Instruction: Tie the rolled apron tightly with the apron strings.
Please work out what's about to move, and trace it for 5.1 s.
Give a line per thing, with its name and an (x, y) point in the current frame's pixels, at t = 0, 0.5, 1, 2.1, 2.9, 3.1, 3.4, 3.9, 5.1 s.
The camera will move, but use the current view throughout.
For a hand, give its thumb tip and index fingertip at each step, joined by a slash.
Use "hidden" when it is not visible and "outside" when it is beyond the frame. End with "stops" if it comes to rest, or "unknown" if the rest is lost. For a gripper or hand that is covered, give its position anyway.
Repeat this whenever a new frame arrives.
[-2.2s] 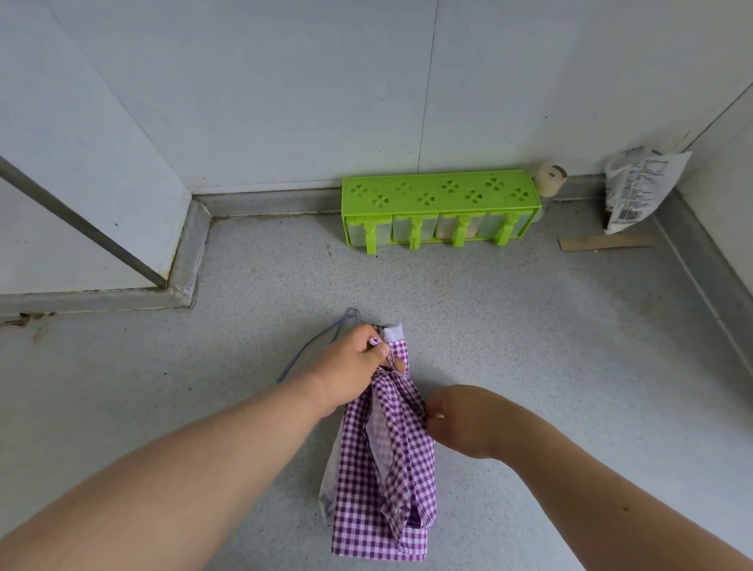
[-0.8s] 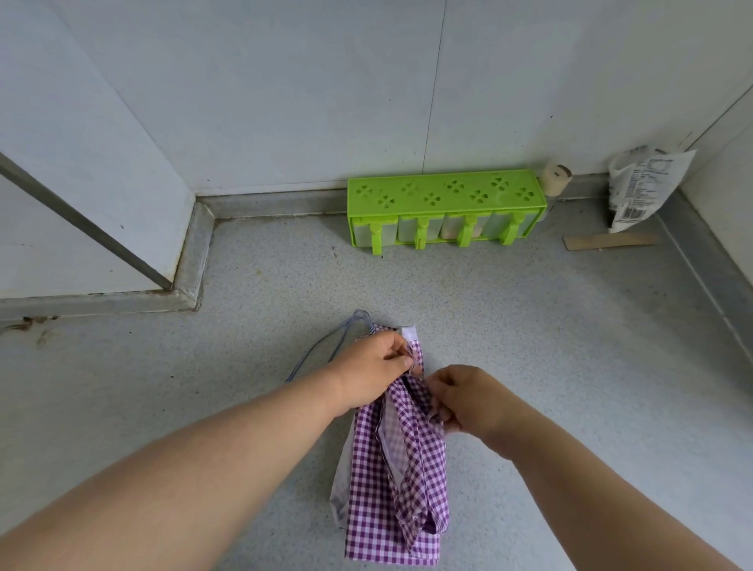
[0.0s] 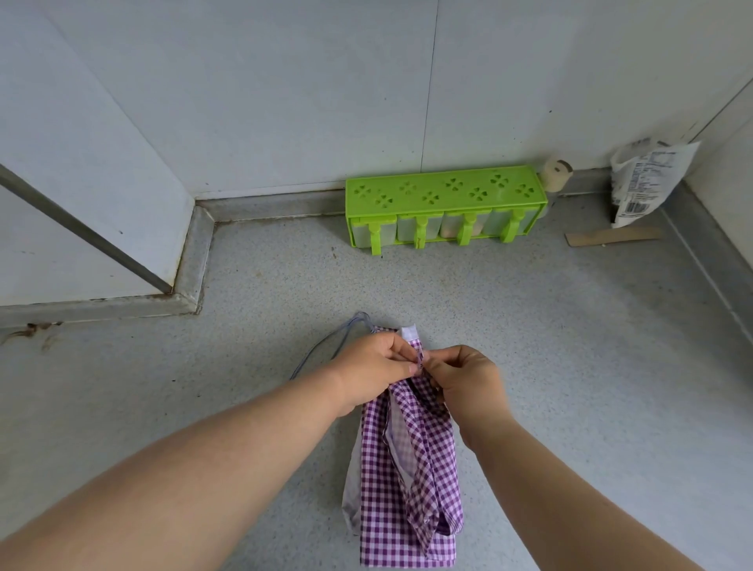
purple checkered apron: (407, 457) (408, 456) (409, 455) (409, 457) (429, 467) (430, 468) (435, 468) (436, 475) (401, 463)
left hand: (416, 369)/(416, 359) (411, 364)/(403, 360) (422, 370)/(411, 361) (421, 363)/(432, 357) (429, 362)/(435, 366) (424, 360)/(428, 365) (417, 360)/(424, 361) (441, 412)/(439, 394) (398, 433)/(386, 418)
right hand: (422, 356)/(425, 361) (422, 365)/(405, 347) (428, 362)/(425, 365) (434, 375)/(434, 370) (449, 374)/(451, 374) (450, 379)/(450, 381) (453, 389)/(455, 395) (447, 418)/(430, 403) (393, 499)/(408, 410)

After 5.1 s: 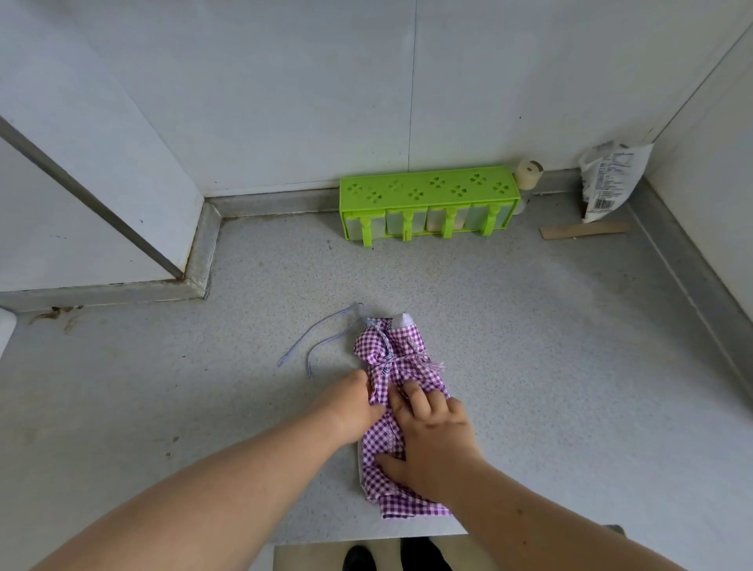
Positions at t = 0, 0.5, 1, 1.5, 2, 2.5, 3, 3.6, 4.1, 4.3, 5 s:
purple checkered apron: (386, 426) (411, 430) (436, 442) (414, 462) (335, 506) (287, 541) (317, 486) (234, 466) (222, 449) (223, 446) (238, 451)
left hand: (384, 401)/(374, 389) (367, 338)/(379, 345) (357, 337)/(370, 346) (324, 326)/(324, 339) (258, 317)/(280, 338) (262, 312)/(273, 324) (298, 272)/(298, 281) (189, 246)/(185, 256) (207, 231)/(225, 253) (195, 268)/(213, 278) (229, 310)/(219, 322)
right hand: (377, 454)/(392, 380) (373, 327)/(387, 308) (366, 330)/(366, 344) (373, 317)/(357, 349) (355, 341)/(327, 339) (326, 317)/(311, 313) (332, 289)/(341, 285) (226, 300)/(206, 281) (204, 273)/(195, 285) (211, 278)/(199, 297) (247, 324)/(222, 307)

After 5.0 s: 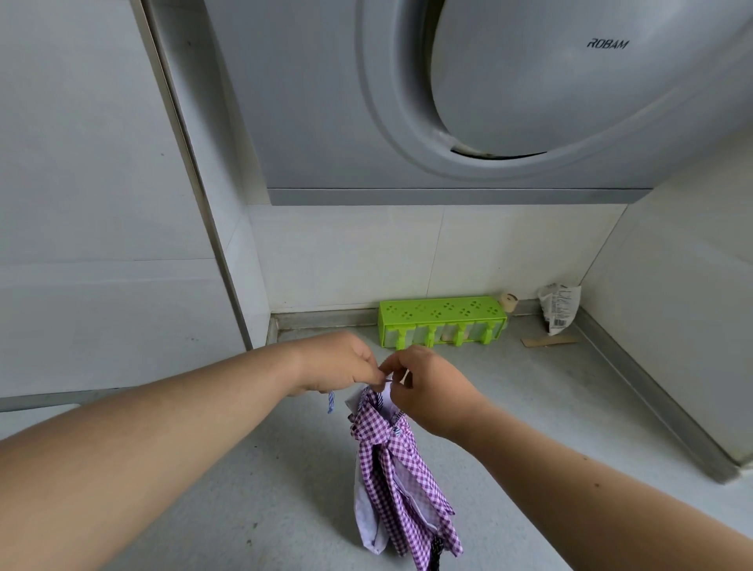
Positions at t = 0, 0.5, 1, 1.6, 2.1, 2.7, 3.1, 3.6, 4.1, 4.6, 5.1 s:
purple checkered apron: (395, 471) (399, 479) (403, 483) (407, 486) (412, 492) (415, 496) (414, 493) (412, 490) (401, 493) (395, 493) (389, 500)
left hand: (386, 375)/(378, 383) (381, 377)/(377, 387) (360, 359)/(376, 378) (365, 368)/(379, 376) (381, 382)/(391, 383) (374, 398)/(376, 394) (364, 381)/(368, 396) (358, 384)/(362, 393) (356, 395)/(355, 396) (346, 391)/(332, 408) (336, 404)/(334, 413)
right hand: (395, 384)/(378, 374) (387, 373)/(393, 380) (406, 382)/(403, 388) (414, 398)/(409, 402) (406, 386)/(403, 395) (391, 372)/(389, 391) (380, 389)/(364, 386) (364, 389)/(364, 392) (366, 387)/(364, 391) (356, 404)/(355, 388) (352, 397)/(343, 398)

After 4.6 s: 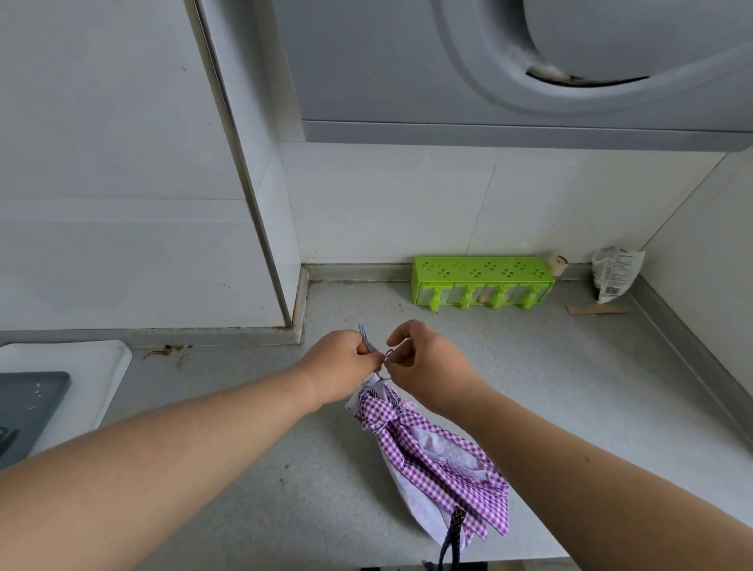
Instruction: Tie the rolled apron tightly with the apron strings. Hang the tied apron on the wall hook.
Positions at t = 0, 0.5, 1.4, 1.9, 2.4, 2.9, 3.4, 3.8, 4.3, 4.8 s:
purple checkered apron: (431, 457) (423, 463) (403, 473) (395, 477) (395, 473) (399, 468) (390, 448) (333, 375) (401, 356) (341, 194)
left hand: (382, 351)/(366, 366) (371, 363)/(369, 371) (308, 363)/(306, 385) (258, 372)/(260, 386) (329, 406)/(319, 414) (343, 402)/(339, 393) (355, 347)/(352, 349) (354, 282)/(343, 288) (344, 177)/(319, 197) outside
right hand: (393, 364)/(392, 349) (388, 357)/(379, 358) (343, 385)/(354, 391) (342, 404)/(346, 409) (325, 388)/(328, 392) (344, 381)/(344, 387) (353, 367)/(351, 379) (348, 316)/(349, 336) (354, 165)/(368, 194) outside

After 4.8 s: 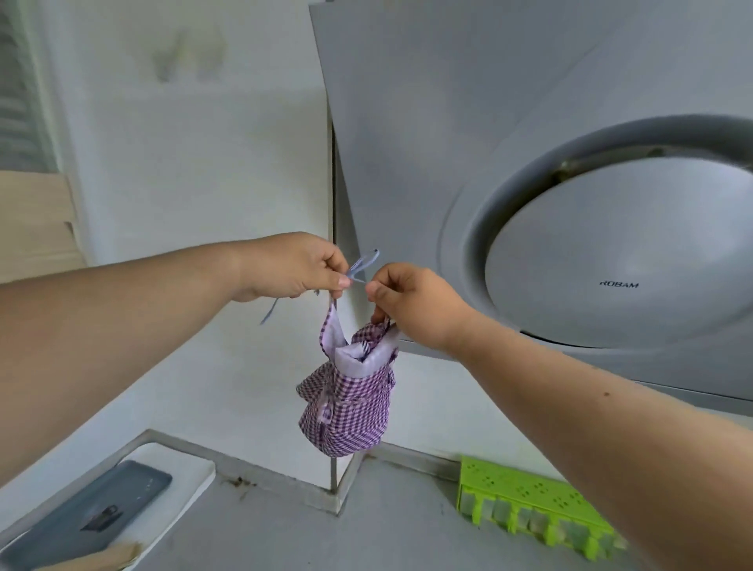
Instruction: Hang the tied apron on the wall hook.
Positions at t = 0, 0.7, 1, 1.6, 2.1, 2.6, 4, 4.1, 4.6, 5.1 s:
purple checkered apron: (351, 391) (258, 295) (225, 241) (184, 185) (184, 189) (178, 198) (173, 197) stops
left hand: (349, 282)/(343, 286) (231, 161)/(233, 167) (187, 117)/(191, 122) (152, 64)/(156, 65) (163, 76)/(161, 77) (135, 87)/(149, 105) (177, 229)/(191, 246) (181, 233)/(194, 250) (176, 236)/(185, 248) (156, 219)/(165, 233)
right hand: (371, 283)/(377, 301) (259, 169)/(260, 182) (214, 123)/(208, 125) (181, 77)/(174, 74) (184, 79)/(181, 84) (186, 101)/(188, 101) (168, 220)/(187, 219) (173, 224)/(187, 226) (176, 224)/(187, 230) (182, 216)/(204, 217)

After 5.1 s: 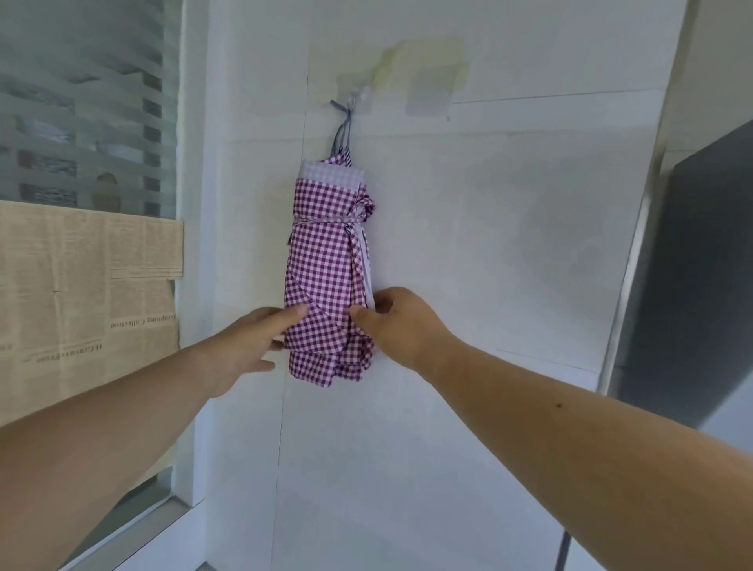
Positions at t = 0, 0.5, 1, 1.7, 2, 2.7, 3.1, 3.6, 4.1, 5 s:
left hand: (308, 299)/(300, 313) (323, 264)/(307, 262) (458, 291)/(440, 299) unknown
right hand: (352, 301)/(367, 298) (412, 306)/(422, 325) outside/(751, 391) unknown

